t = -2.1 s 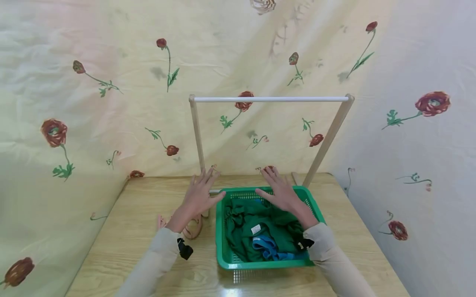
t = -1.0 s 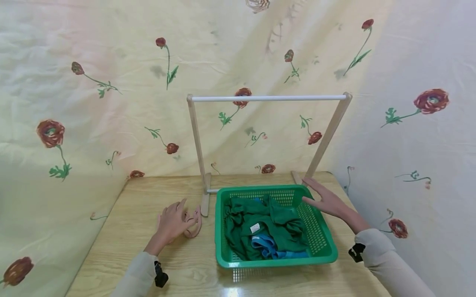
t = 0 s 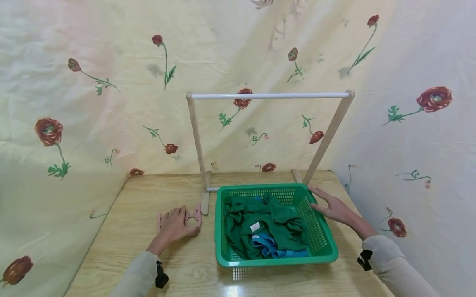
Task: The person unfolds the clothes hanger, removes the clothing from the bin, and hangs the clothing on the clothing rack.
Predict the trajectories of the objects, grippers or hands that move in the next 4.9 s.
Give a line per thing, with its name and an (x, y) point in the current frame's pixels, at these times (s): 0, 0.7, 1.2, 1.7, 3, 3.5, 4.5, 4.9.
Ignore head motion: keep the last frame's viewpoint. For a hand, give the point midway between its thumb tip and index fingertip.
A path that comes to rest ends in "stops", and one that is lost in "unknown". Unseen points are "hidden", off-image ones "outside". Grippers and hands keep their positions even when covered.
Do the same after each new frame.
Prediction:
pink folding clothes hanger: (192, 223) (192, 223) (192, 220) (191, 219) (188, 209) (181, 198) (196, 169) (216, 170)
left hand: (200, 216) (200, 216) (200, 215) (200, 216) (198, 208) (190, 193) (206, 161) (227, 163)

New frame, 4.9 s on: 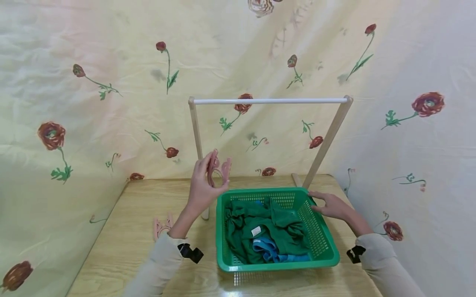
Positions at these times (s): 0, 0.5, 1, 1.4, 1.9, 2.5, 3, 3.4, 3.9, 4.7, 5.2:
pink folding clothes hanger: (218, 173) (237, 176) (240, 178) (244, 181) (246, 184) (245, 186) (244, 187) (245, 189) (248, 189) (249, 194) (247, 188)
left hand: (229, 166) (247, 169) (251, 170) (253, 172) (245, 172) (244, 177) (244, 177) (244, 180) (247, 179) (242, 179) (233, 178)
right hand: (316, 201) (288, 182) (260, 184) (261, 182) (264, 179) (262, 179) (261, 180) (262, 182) (266, 181) (271, 181) (278, 182)

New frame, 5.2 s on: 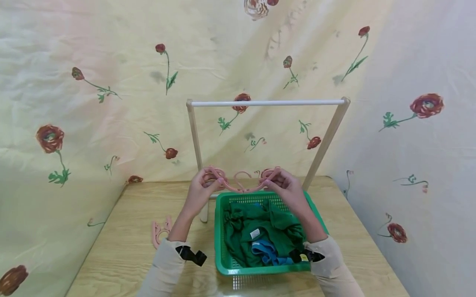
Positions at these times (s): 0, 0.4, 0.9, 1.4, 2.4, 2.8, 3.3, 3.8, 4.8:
pink folding clothes hanger: (243, 187) (243, 183) (242, 182) (242, 176) (243, 169) (241, 165) (236, 165) (235, 169) (235, 170)
right hand: (274, 181) (277, 178) (277, 177) (278, 177) (278, 174) (275, 173) (267, 178) stops

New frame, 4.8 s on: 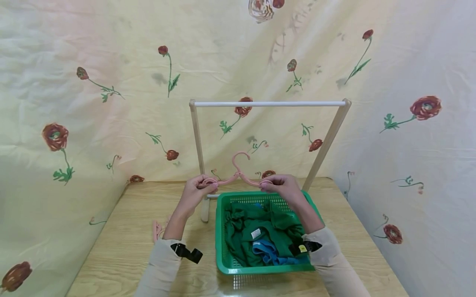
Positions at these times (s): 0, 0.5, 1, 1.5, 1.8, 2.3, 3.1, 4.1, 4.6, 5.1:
pink folding clothes hanger: (239, 173) (240, 174) (240, 174) (240, 172) (240, 172) (240, 171) (238, 171) (235, 164) stops
left hand: (224, 183) (226, 184) (226, 186) (226, 183) (226, 181) (226, 182) (222, 180) (218, 174) (218, 175) (221, 178)
right hand: (269, 182) (270, 183) (271, 182) (271, 181) (270, 180) (274, 175) (281, 171) (284, 176) stops

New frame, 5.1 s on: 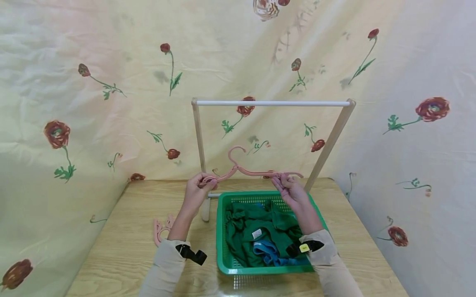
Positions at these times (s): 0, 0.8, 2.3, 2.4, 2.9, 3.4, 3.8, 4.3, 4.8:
pink folding clothes hanger: (237, 166) (236, 164) (242, 165) (242, 165) (243, 170) (243, 172) (243, 172) (247, 171) (251, 168)
right hand: (290, 174) (290, 178) (295, 173) (294, 173) (295, 175) (296, 177) (296, 178) (299, 178) (302, 179)

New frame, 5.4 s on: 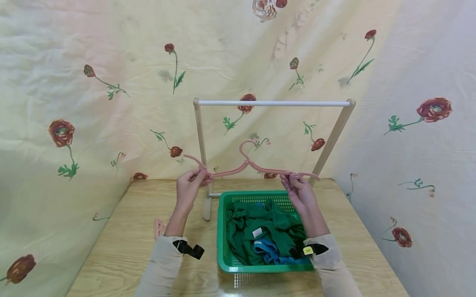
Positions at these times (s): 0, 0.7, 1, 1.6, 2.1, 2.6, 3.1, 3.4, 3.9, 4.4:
pink folding clothes hanger: (248, 162) (249, 157) (248, 156) (245, 153) stops

